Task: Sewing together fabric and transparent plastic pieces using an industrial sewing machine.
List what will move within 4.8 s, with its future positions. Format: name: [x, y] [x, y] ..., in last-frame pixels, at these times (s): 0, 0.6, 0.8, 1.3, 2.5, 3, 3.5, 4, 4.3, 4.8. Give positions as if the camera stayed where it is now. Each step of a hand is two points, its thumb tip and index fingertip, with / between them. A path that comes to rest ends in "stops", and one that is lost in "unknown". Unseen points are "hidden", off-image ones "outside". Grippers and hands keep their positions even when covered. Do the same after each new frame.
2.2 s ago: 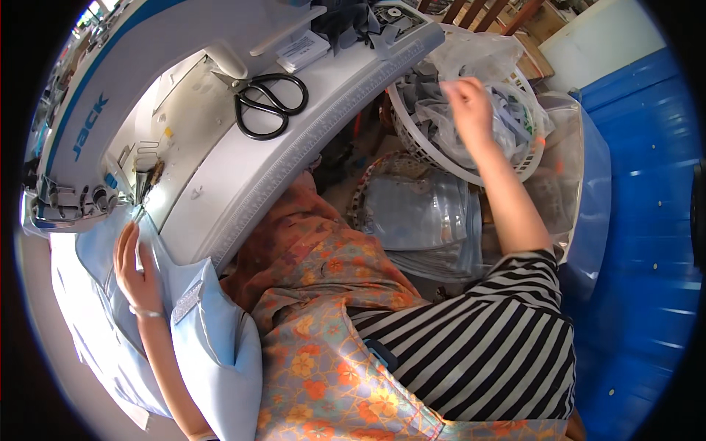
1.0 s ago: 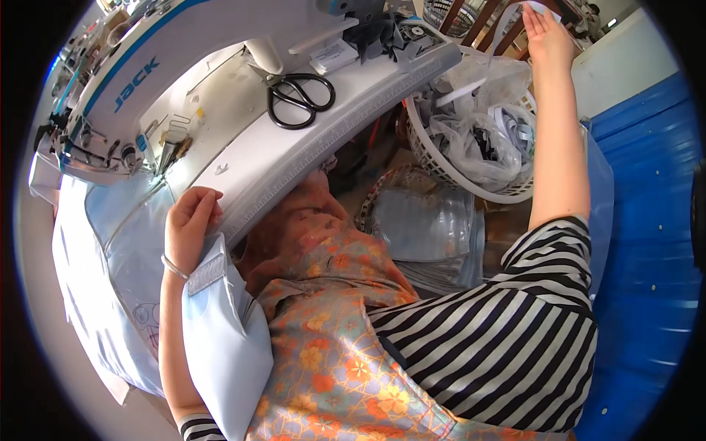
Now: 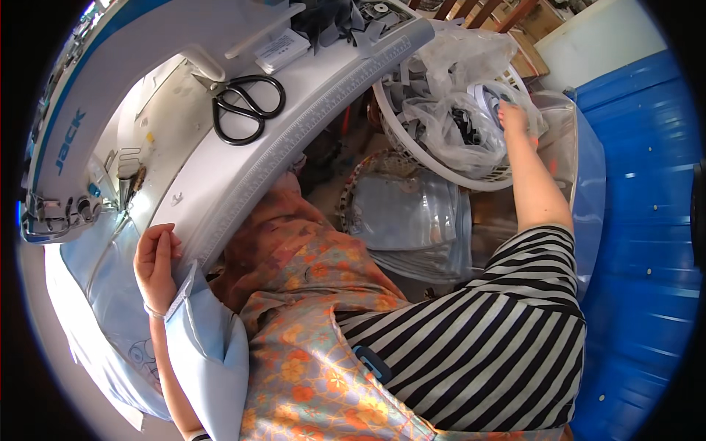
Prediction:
light blue fabric cover with cartoon print: [138, 331] [138, 331] [138, 331] [138, 331] [206, 326] [193, 316] [203, 315] [206, 315] [197, 314] [186, 318]
transparent plastic sheet: [99, 292] [99, 292] [99, 292] [99, 292] [123, 285] [129, 294] [125, 300] [132, 302] [135, 302] [134, 293]
pale lavender ribbon strip: [493, 101] [434, 66] [256, 205] [96, 297] hidden hidden hidden hidden hidden hidden
left hand: [163, 234]/[171, 227] [154, 207]/[162, 174] [145, 193]/[167, 161] [57, 277]/[68, 249] [126, 219]/[131, 210] [132, 222]/[133, 223] [135, 210]/[134, 212] [136, 211]/[133, 214] [138, 208]/[135, 216] [93, 259]/[94, 246]
right hand: [500, 100]/[497, 108] [471, 55]/[456, 53] [206, 180]/[214, 180] [47, 286]/[65, 281] [182, 266]/[170, 255] [163, 237]/[151, 227] [133, 208]/[126, 209] [127, 226]/[110, 220] [146, 233]/[139, 230] [148, 223]/[140, 221]

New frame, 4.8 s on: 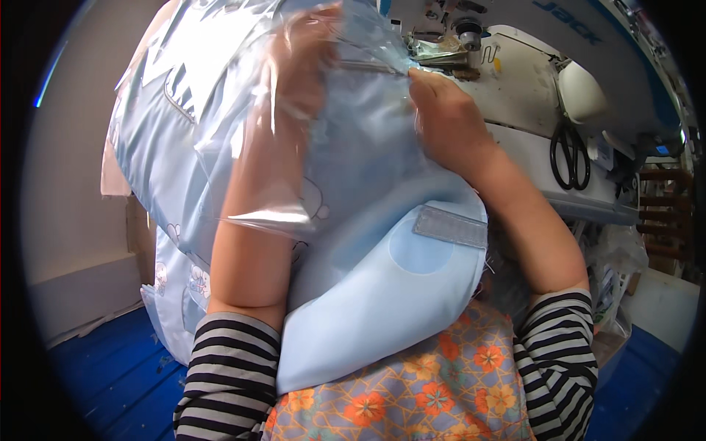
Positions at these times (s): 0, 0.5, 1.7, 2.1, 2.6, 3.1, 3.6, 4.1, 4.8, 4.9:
light blue fabric cover with cartoon print: [325, 193] [328, 211] [322, 184] [319, 186] [314, 183] [320, 187] [330, 189] [328, 189] [336, 188] [337, 185]
transparent plastic sheet: [303, 116] [295, 94] [287, 98] [282, 103] [281, 101] [285, 105] [288, 103] [287, 108] [291, 103] [292, 104]
pale lavender ribbon strip: hidden [300, 51] [280, 57] [273, 59] [271, 60] [272, 58] [278, 52] [276, 41] stops
left hand: [307, 40]/[320, 34] [400, 92]/[406, 76] [397, 94]/[413, 70] [399, 91]/[412, 65] [399, 90]/[411, 65] [403, 93]/[416, 68] [403, 95]/[414, 72] [400, 91]/[412, 72] stops
right hand: [421, 103]/[417, 92] [412, 109]/[410, 100] [432, 131]/[432, 106] [452, 91]/[440, 79] [446, 73]/[437, 65] [437, 70]/[431, 60] [417, 127]/[423, 123] [415, 138]/[406, 135] [480, 46]/[483, 45] [471, 54]/[475, 51]

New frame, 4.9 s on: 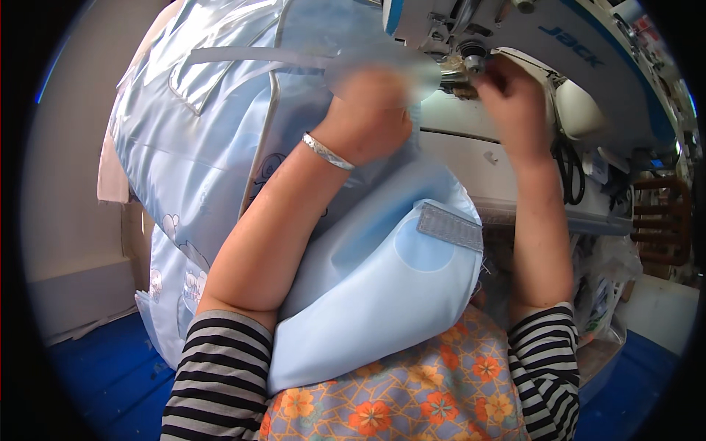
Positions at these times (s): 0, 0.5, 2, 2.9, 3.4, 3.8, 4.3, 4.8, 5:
light blue fabric cover with cartoon print: [336, 204] [336, 208] [318, 178] [307, 194] [306, 193] [303, 188] [302, 183] [295, 174] [306, 186]
transparent plastic sheet: [292, 121] [288, 124] [286, 76] [272, 89] [274, 86] [270, 81] [271, 76] [262, 66] [275, 69]
pale lavender ribbon strip: [281, 55] [277, 15] [277, 15] [277, 15] [277, 15] [277, 15] [277, 15] hidden hidden
left hand: [396, 112]/[408, 89] [398, 113]/[410, 92] [389, 99]/[397, 94] [369, 97]/[371, 94] [375, 102]/[391, 89] [353, 81]/[362, 67] [359, 82]/[370, 72] [367, 94]/[368, 90] [384, 107]/[375, 105]
right hand: [470, 73]/[474, 70] [433, 177]/[415, 149] [446, 147]/[428, 134] [428, 134]/[420, 131] [416, 159]/[397, 138] [412, 153]/[396, 134] [410, 152]/[391, 128] [414, 151]/[399, 127] [413, 149]/[409, 135]

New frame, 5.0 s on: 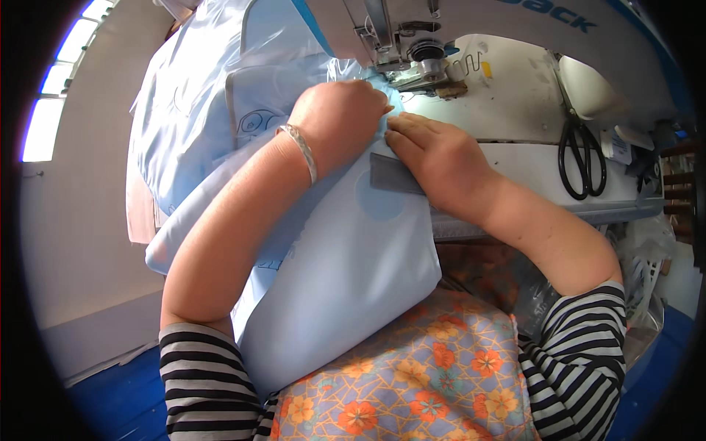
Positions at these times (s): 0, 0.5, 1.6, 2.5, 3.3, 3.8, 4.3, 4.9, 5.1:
light blue fabric cover with cartoon print: [309, 204] [321, 222] [310, 194] [312, 234] [308, 223] [285, 200] [270, 216] [305, 271] [330, 258]
transparent plastic sheet: [254, 105] [267, 119] [267, 101] [272, 137] [270, 107] [271, 136] stops
left hand: [376, 113]/[369, 111] [380, 118]/[391, 97] [374, 113]/[381, 108] [387, 143]/[393, 125] [378, 125]/[380, 121] [368, 233]/[389, 161] [310, 319]/[351, 288] [198, 272]/[218, 237] [298, 328]/[318, 305]
right hand: [408, 154]/[402, 140] [418, 150]/[410, 139] [399, 147]/[381, 123] [415, 173]/[404, 156] [412, 150]/[409, 146] [450, 206]/[438, 187] [386, 251]/[374, 225] [419, 113]/[355, 104] [475, 169]/[458, 160]

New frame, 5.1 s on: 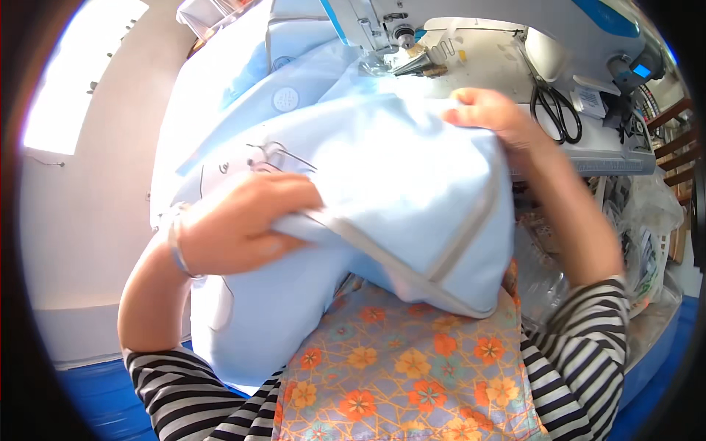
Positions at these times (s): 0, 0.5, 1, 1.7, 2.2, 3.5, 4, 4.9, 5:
light blue fabric cover with cartoon print: [331, 176] [342, 189] [353, 201] [356, 192] [348, 173] [347, 171] [338, 168] stops
transparent plastic sheet: [303, 83] [310, 82] [318, 102] [318, 98] [318, 80] [315, 68] [306, 68] stops
left hand: [297, 238]/[317, 214] [332, 70]/[327, 35] [384, 126]/[388, 120] [387, 122]/[393, 115] [385, 101]/[389, 102] [375, 89]/[376, 80] [368, 90]/[387, 84] [367, 84]/[372, 77] [373, 86]/[378, 78]
right hand: [444, 111]/[436, 115] [415, 121]/[412, 107] [419, 136]/[411, 128] [427, 118]/[414, 118] [416, 102]/[404, 102] [407, 103]/[401, 102] [409, 109]/[398, 99] [398, 92]/[396, 89] [401, 95]/[398, 91]

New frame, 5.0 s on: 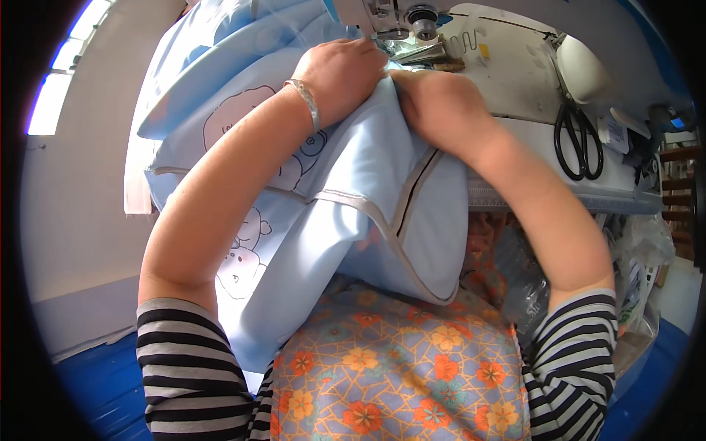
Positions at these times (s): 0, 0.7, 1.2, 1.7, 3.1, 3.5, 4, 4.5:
light blue fabric cover with cartoon print: [314, 171] [309, 166] [305, 161] [303, 167] [261, 151] [252, 144] [254, 159] [241, 128]
transparent plastic sheet: [287, 50] [288, 42] [284, 43] [300, 44] [234, 15] stops
left hand: [369, 74]/[376, 65] [365, 83]/[379, 76] [360, 73]/[376, 69] [377, 78]/[377, 78] [229, 122]/[225, 102] [214, 61]/[211, 49] [302, 147]/[306, 114] [224, 50]/[230, 31]
right hand: [403, 91]/[399, 84] [392, 111]/[393, 93] [387, 99]/[391, 93] [394, 103]/[397, 101] [410, 81]/[385, 73] [347, 123]/[340, 104] [367, 207]/[377, 180] [317, 161]/[310, 121]

